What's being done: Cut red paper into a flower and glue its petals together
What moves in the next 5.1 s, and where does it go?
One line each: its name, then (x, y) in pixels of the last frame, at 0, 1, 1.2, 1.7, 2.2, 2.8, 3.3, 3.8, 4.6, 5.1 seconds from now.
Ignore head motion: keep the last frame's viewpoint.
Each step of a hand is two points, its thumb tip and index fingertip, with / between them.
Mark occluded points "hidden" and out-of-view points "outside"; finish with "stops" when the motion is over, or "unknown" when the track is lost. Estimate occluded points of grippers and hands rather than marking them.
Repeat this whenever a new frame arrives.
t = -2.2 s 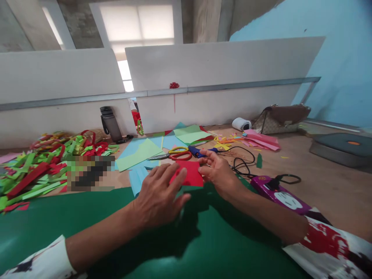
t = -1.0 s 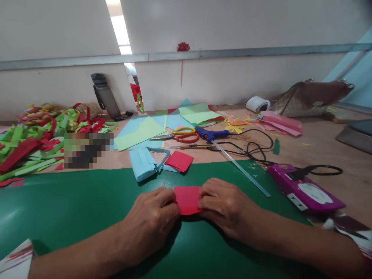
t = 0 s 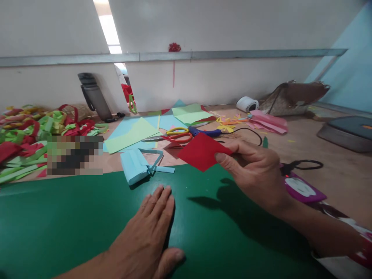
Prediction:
red paper sheet: (203, 152) (198, 161) (197, 162) (194, 163) (197, 161) (183, 189) stops
light blue paper bag: (134, 167) (134, 167) (134, 166) (129, 164) stops
left hand: (181, 251)/(180, 197) (179, 216)/(192, 191) (146, 214)/(157, 189) (189, 204)/(183, 172) (159, 217)/(151, 187) (172, 203)/(177, 202) (170, 197)/(174, 201) (175, 214)/(185, 204) (180, 222)/(188, 204) (181, 222)/(189, 207)
right hand: (215, 153)/(216, 160) (212, 161)/(211, 165) (211, 161)/(208, 165) (206, 163)/(203, 167) (213, 160)/(211, 163) (195, 196)/(199, 205) (188, 194)/(192, 203) (187, 191)/(190, 197) (188, 183)/(192, 194) (188, 182)/(194, 193)

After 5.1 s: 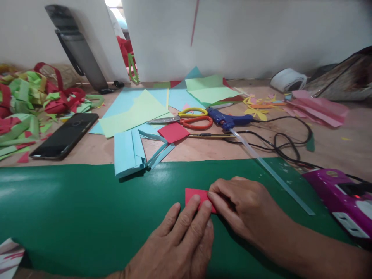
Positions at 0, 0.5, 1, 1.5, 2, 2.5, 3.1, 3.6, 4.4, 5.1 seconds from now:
red paper sheet: (201, 199) (200, 199) (200, 199) (200, 199) (202, 199) (206, 200) (204, 201) (205, 203) (221, 189) (218, 203)
left hand: (203, 249)/(212, 224) (202, 247)/(214, 222) (201, 248)/(212, 221) (198, 245)/(213, 221) (201, 246)/(213, 217) (209, 241)/(218, 215) outside/(196, 218) (208, 252)/(199, 224) (223, 186)/(226, 201) (222, 188)/(206, 204)
right hand: (211, 191)/(218, 206) (213, 191)/(218, 206) (213, 192)/(217, 206) (211, 192)/(217, 206) (215, 195)/(211, 191) (235, 205)/(222, 194) (249, 229)/(228, 218) (238, 232)/(234, 237) (237, 172)/(221, 197) (221, 209)/(230, 226)

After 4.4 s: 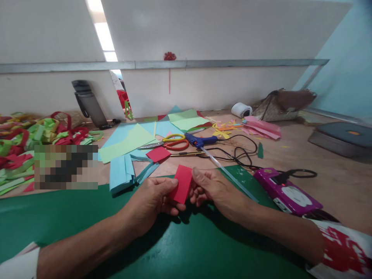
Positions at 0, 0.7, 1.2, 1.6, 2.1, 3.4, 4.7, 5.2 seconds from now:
red paper sheet: (182, 184) (181, 194) (181, 191) (183, 188) (178, 186) (164, 179) (145, 171) (146, 176)
red and yellow scissors: (167, 143) (167, 143) (167, 143) (167, 143) (167, 143) (162, 143) (192, 186) (205, 206)
left hand: (182, 181)/(187, 193) (181, 181)/(174, 196) (181, 184)/(174, 195) (175, 178)/(177, 197) (176, 178)/(179, 189) (164, 173)/(162, 178) (140, 164)/(142, 164) (142, 168)/(146, 167)
right hand: (188, 169)/(185, 191) (185, 200)/(190, 210) (187, 196)/(195, 207) (185, 198)/(183, 207) (182, 193)/(182, 205) (168, 148)/(167, 143) (205, 199)/(181, 188) (220, 247)/(190, 213)

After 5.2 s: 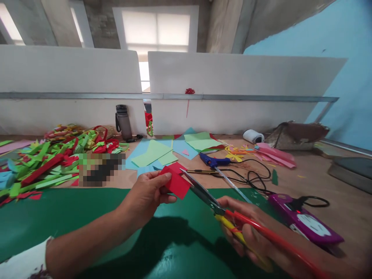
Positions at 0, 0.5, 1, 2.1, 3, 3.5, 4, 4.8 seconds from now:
red paper sheet: (176, 182) (177, 183) (177, 184) (177, 186) (179, 189) (181, 190) (180, 191) (184, 195)
red and yellow scissors: (224, 212) (223, 214) (222, 214) (222, 214) (219, 215) hidden hidden (217, 218)
left hand: (174, 175)/(176, 175) (173, 176)/(176, 176) (173, 176)/(175, 176) (174, 177)/(175, 177) (177, 179)/(178, 182) (178, 180)/(179, 183) (178, 180)/(180, 184) (180, 184)/(184, 190)
right hand: (239, 228)/(211, 217) (232, 231)/(214, 218) (226, 231)/(214, 220) (222, 237)/(215, 222) (221, 233)/(208, 211) unknown

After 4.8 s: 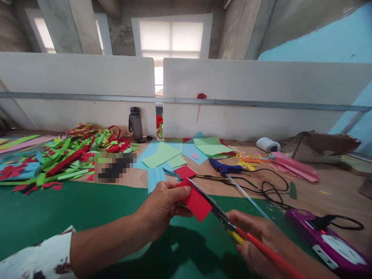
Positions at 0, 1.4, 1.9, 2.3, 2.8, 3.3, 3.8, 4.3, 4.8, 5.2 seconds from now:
red paper sheet: (196, 200) (196, 200) (192, 198) (197, 196) (201, 201) (207, 200) (215, 213) (218, 214) (214, 209) (219, 208)
red and yellow scissors: (232, 227) (231, 219) (208, 176) (206, 173) (206, 172) (215, 175) stops
left hand: (193, 188)/(196, 194) (194, 188)/(193, 192) (196, 194)/(192, 197) (198, 195)/(194, 197) (201, 199)/(196, 201) (206, 196)/(204, 201) (216, 203)/(210, 208) (222, 204)/(219, 203) (221, 208)/(215, 196) (221, 201)/(224, 214)
right hand: (235, 243)/(222, 239) (225, 225)/(221, 219) (211, 181)/(206, 172) (206, 179)/(205, 172) (205, 174)/(206, 172) (208, 206)/(208, 216) (226, 212)/(218, 216) (220, 218)/(216, 224) (217, 207)/(223, 221) (222, 203)/(227, 215)

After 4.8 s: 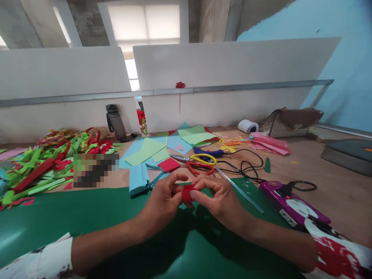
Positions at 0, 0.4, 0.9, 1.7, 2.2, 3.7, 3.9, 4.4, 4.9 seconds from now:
red paper sheet: (188, 195) (191, 192) (191, 191) (192, 191) (190, 193) (194, 194) (193, 193) (193, 194) (192, 187)
left hand: (194, 192)/(190, 182) (193, 185)/(197, 197) (197, 191)/(199, 195) (196, 190)/(197, 198) (191, 189)/(193, 198) (189, 195)/(185, 208) (187, 196)/(186, 208) (193, 194)/(190, 200) (189, 188)/(185, 196)
right hand: (190, 192)/(194, 204) (195, 187)/(199, 198) (195, 188)/(198, 197) (195, 188)/(198, 198) (192, 190)/(193, 189) (196, 187)/(200, 200) (196, 187)/(200, 200) (195, 189)/(199, 201) (192, 193)/(193, 203)

